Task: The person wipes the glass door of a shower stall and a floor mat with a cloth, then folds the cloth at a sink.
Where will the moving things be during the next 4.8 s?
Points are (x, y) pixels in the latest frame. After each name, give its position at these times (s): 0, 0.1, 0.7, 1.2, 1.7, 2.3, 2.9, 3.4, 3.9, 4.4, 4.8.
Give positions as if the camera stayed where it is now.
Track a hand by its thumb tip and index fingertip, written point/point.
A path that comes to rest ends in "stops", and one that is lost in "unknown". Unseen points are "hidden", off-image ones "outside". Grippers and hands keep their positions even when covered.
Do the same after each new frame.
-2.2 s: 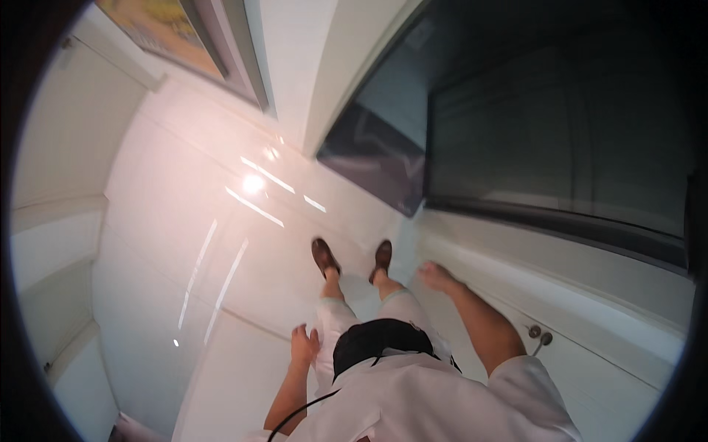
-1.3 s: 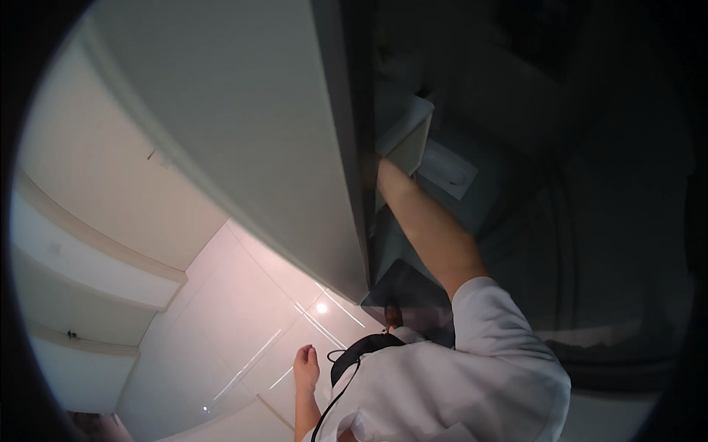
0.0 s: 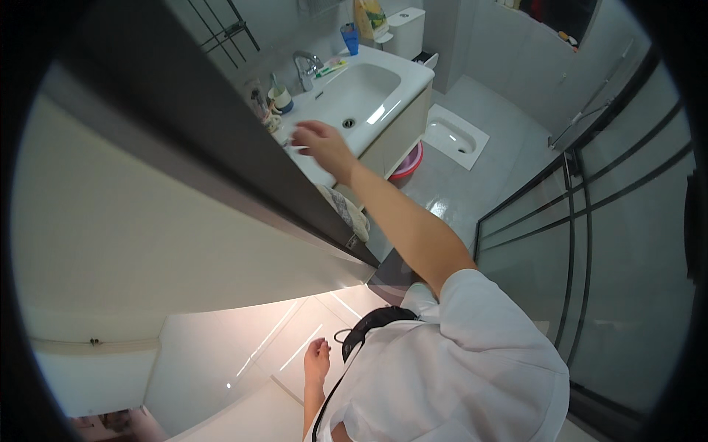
cream cloth with orange stripe: (348, 212) (348, 212) (335, 160) (382, 152) (388, 127) (489, 152) (546, 181) (509, 214) (482, 254) (469, 312) (461, 279)
black-framed frosted glass door: (597, 260) (597, 260) (597, 260) (597, 260) (597, 260) (597, 260) (614, 236) (498, 245) (410, 281) (385, 295) (381, 297)
left hand: (324, 343)/(324, 341) (335, 335)/(334, 332) (394, 276)/(391, 277) (397, 201)/(383, 192) (393, 146)/(393, 155) (492, 168)/(484, 178) (543, 200)/(539, 207) (500, 230)/(496, 239) (471, 260)/(471, 268) (461, 316)/(459, 325) (434, 273)/(434, 283)
right hand: (300, 129)/(293, 127) (338, 155)/(335, 155) (331, 186)/(322, 187) (389, 168)/(383, 172) (416, 144)/(406, 150) (481, 149)/(470, 158) (546, 193)/(537, 207) (482, 207)/(476, 211) (457, 185)/(443, 193) (443, 203)/(424, 201) unknown

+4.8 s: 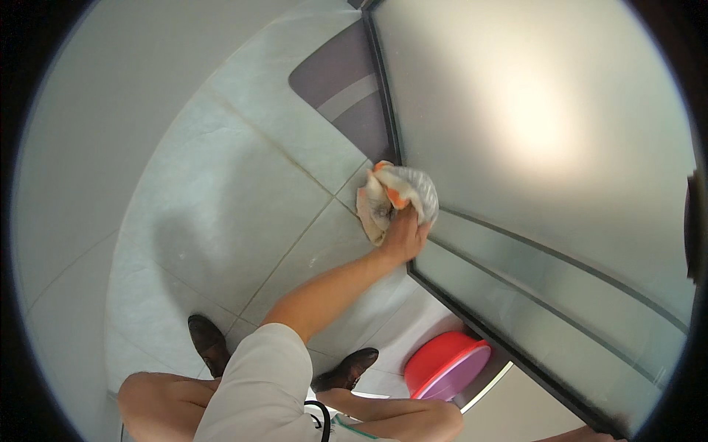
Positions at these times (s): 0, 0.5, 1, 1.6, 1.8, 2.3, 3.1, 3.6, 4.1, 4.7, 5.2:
cream cloth with orange stripe: (395, 197) (393, 176) (385, 91) (392, 102) (386, 82) (387, 64) (402, 221) (415, 204) (383, 86) (361, 75) (350, 89)
black-framed frosted glass door: (536, 188) (537, 186) (537, 184) (541, 182) (536, 179) (545, 187) (560, 201) (560, 186) (536, 131) (517, 133) (508, 114)
left hand: (427, 215)/(420, 186) (429, 200)/(421, 170) (414, 117)/(403, 108) (422, 127)/(409, 103) (418, 67)/(398, 63) (405, 41)/(394, 44) (434, 240)/(427, 232) (443, 206)/(437, 202) (419, 93)/(410, 98) (369, 34)/(365, 39) (354, 48)/(343, 46)

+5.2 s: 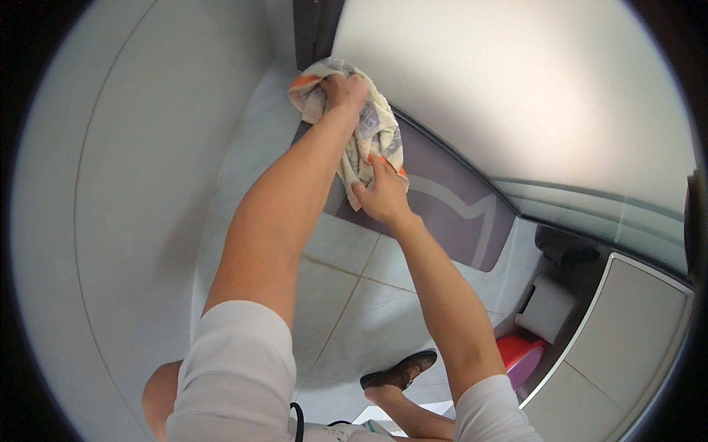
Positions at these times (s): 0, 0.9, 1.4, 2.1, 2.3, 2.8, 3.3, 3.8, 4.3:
cream cloth with orange stripe: (363, 119) (387, 135) (360, 120) (424, 155) (490, 200) (427, 137) (506, 148) (570, 218) (482, 153)
left hand: (353, 79)/(342, 78) (390, 141)/(381, 133) (329, 183)/(326, 158) (326, 180)/(322, 156) (323, 180)/(319, 154) (311, 178)/(312, 149) (307, 176)/(308, 148) (387, 212)/(411, 186) (400, 245)/(423, 217)
right hand: (356, 187)/(376, 159) (388, 160)/(411, 149) (329, 111)/(331, 89) (443, 155)/(463, 141) (508, 193)/(521, 196) (443, 136)/(460, 139) (492, 143)/(519, 164) (580, 211)/(582, 212) (507, 158)/(516, 164)

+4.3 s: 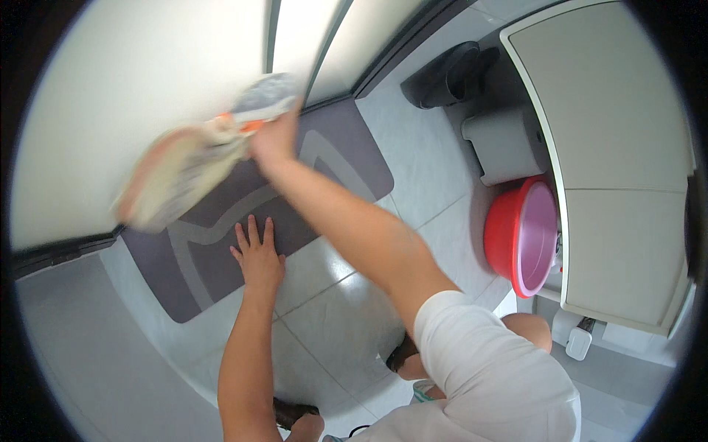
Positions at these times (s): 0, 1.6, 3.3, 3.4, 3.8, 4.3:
cream cloth with orange stripe: (216, 141) (391, 4) hidden hidden (353, 96) (506, 9)
right hand: (236, 113)/(263, 94) (373, 11)/outside unknown

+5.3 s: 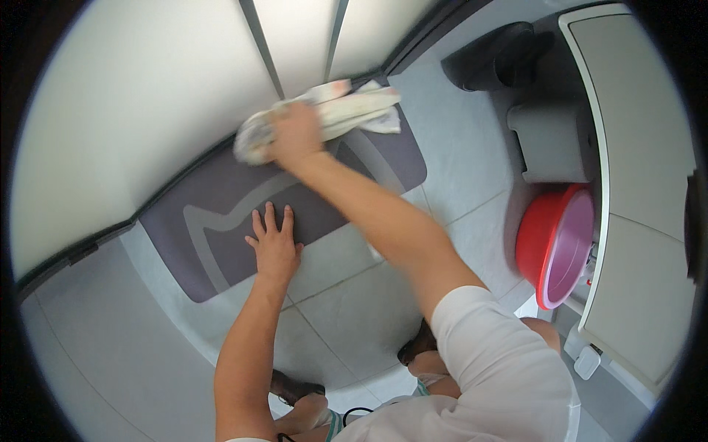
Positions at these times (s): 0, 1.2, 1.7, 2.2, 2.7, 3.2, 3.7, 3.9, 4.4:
cream cloth with orange stripe: (315, 116) (144, 216) (260, 136) (187, 180) (393, 83) (615, 19) hidden (334, 77) hidden
left hand: (296, 247)/(286, 210) (170, 200)/(163, 208) (246, 132)/(223, 135) (192, 166)/(184, 174) (391, 71)/(387, 72) unknown
right hand: (263, 148)/(269, 125) (318, 233)/(305, 183) (308, 236)/(300, 188) unknown

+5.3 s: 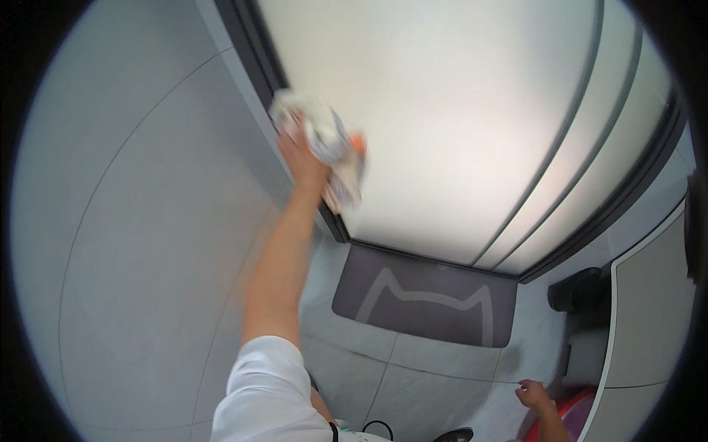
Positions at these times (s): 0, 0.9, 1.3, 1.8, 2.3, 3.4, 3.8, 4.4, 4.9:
cream cloth with orange stripe: (326, 141) (338, 204) (354, 238) (432, 269) (525, 380) (479, 266) (515, 278) (608, 203) (664, 137)
left hand: (335, 141)/(302, 112) (350, 210)/(335, 197) (361, 242)/(349, 227) (448, 277)/(447, 264) (500, 403)/(515, 372) (493, 266)/(473, 265) (524, 274)/(518, 269) (612, 196)/(609, 194) (655, 119)/(662, 138)
right hand: (516, 392)/(521, 383) (496, 412)/(499, 398) (500, 414)/(506, 401) (500, 418)/(513, 403) (532, 384)/(533, 378) outside/(521, 439) outside (507, 407)/(509, 398) (672, 123)/(649, 143)

